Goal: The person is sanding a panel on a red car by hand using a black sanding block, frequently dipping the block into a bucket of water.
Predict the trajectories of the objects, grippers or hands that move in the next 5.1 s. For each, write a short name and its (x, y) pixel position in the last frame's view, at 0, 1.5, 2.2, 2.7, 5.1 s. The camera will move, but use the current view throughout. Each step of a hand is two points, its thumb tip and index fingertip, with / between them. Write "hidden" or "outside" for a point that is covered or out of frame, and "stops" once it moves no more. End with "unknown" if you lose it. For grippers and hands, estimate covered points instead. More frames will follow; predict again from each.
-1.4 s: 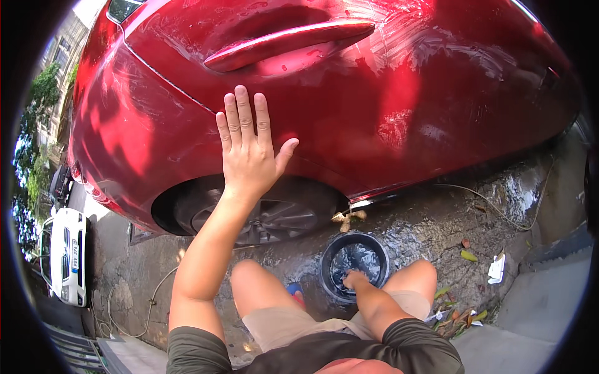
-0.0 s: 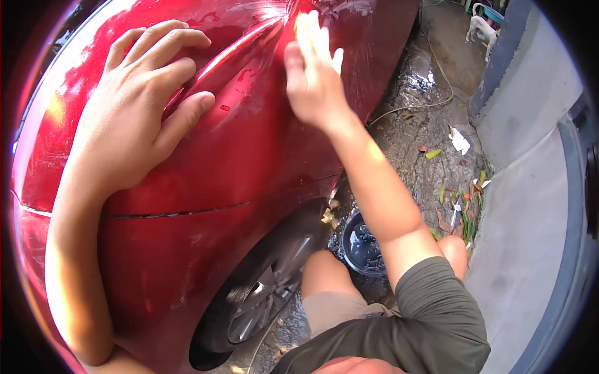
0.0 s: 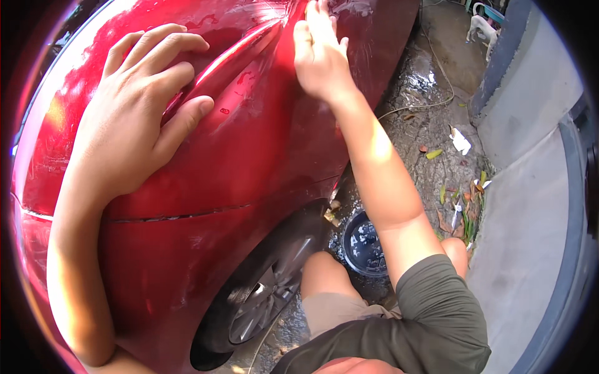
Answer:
black sanding block: hidden hidden (317, 35) (201, 173) (311, 178)
left hand: (193, 98)/(169, 87) (190, 93)/(171, 83) (194, 90)/(176, 78) (192, 99)/(172, 88) outside/(105, 39)
right hand: (297, 26)/(317, 5) (277, 47)/(296, 16) (297, 50)/(317, 24) (203, 228)/(187, 165) (315, 203)/(301, 169)

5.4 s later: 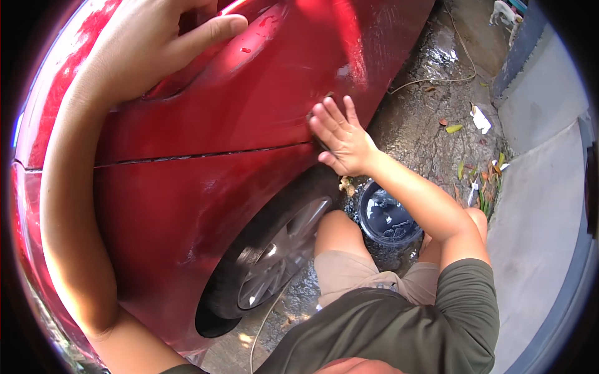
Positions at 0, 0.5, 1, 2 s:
black sanding block: (323, 126) (279, 134) (400, 162) (318, 107)
left hand: (242, 23)/(197, 25) (227, 41)/(202, 14) (224, 30)/(200, 8) (212, 31)/(205, 5)
right hand: (318, 156)/(308, 119) (268, 179)/(272, 125) (398, 169)/(405, 151) (303, 140)/(323, 93)

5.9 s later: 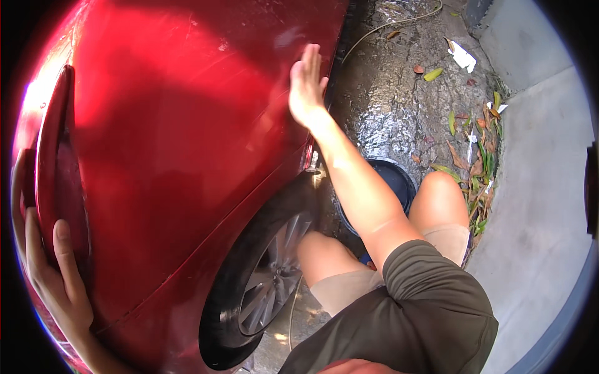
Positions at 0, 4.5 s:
left hand: (55, 228)/(31, 206) (54, 231)/(46, 201)
right hand: (269, 78)/(290, 54) (230, 243)/(199, 249)

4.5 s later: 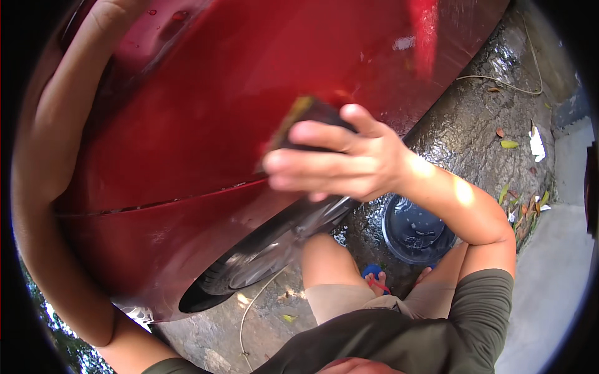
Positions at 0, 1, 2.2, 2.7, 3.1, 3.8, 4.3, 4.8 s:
black sanding block: (304, 131) (421, 179) (415, 206) (441, 135) (425, 134) (391, 133) (382, 144) (397, 146)
right hand: (314, 184)/(280, 171) (442, 184)/(429, 166) (422, 224)/(413, 205) (438, 146)/(439, 131) (401, 119)/(417, 103) (389, 140)/(404, 122) (377, 156)/(397, 134) (376, 155)/(397, 130)

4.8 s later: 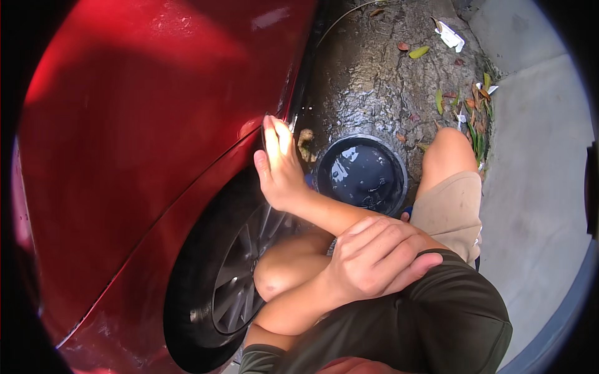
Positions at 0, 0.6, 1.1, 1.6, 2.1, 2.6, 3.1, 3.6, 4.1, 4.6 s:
black sanding block: (265, 138) (241, 153) (241, 138) (235, 130) (252, 99) (260, 98) (268, 97) (211, 155) (317, 113) (333, 144)
left hand: (434, 254)/(418, 242) (439, 273)/(425, 259) (440, 294)/(427, 282) (438, 283)/(426, 274) (434, 290)/(423, 276) (431, 286)/(421, 273) (433, 286)/(422, 271) (432, 288)/(420, 275) (301, 166)/(278, 148) (315, 147)/(309, 134)
right hand: (248, 162)/(259, 123) (247, 165)/(256, 125) (234, 171)/(242, 127) (231, 165)/(235, 122) (242, 124)/(258, 86) (256, 96)/(278, 71) (255, 107)/(274, 77) (209, 176)/(221, 115) (337, 124)/(312, 90) (353, 142)/(338, 115)

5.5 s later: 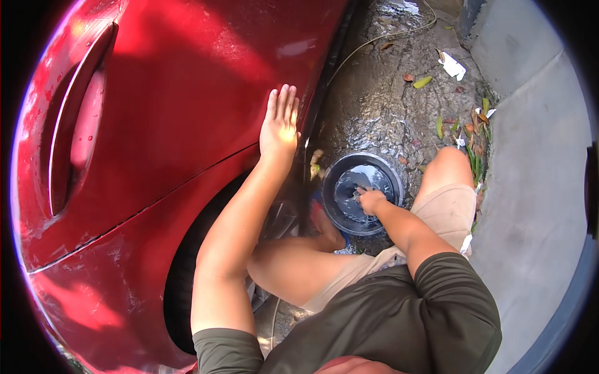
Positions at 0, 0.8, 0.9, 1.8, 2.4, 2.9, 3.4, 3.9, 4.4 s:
black sanding block: (357, 194) (239, 118) (186, 160) (209, 54) (227, 9) (179, 71) (179, 137) (181, 97) (206, 18)
left hand: (299, 133)/(297, 98) (67, 156)/(37, 126) (66, 157)/(40, 131) (68, 151)/(53, 129) (68, 153)/(54, 136) (65, 158)/(52, 139) (63, 156)/(50, 137) (63, 153)/(50, 138) (67, 144)/(52, 126)
right hand: (367, 211)/(357, 200) (225, 140)/(246, 100) (184, 197)/(183, 144) (196, 87)/(215, 37) (213, 39)/(231, 4) (174, 114)/(179, 59) (180, 185)/(161, 132) (183, 137)/(175, 84) (199, 51)/(206, 6)

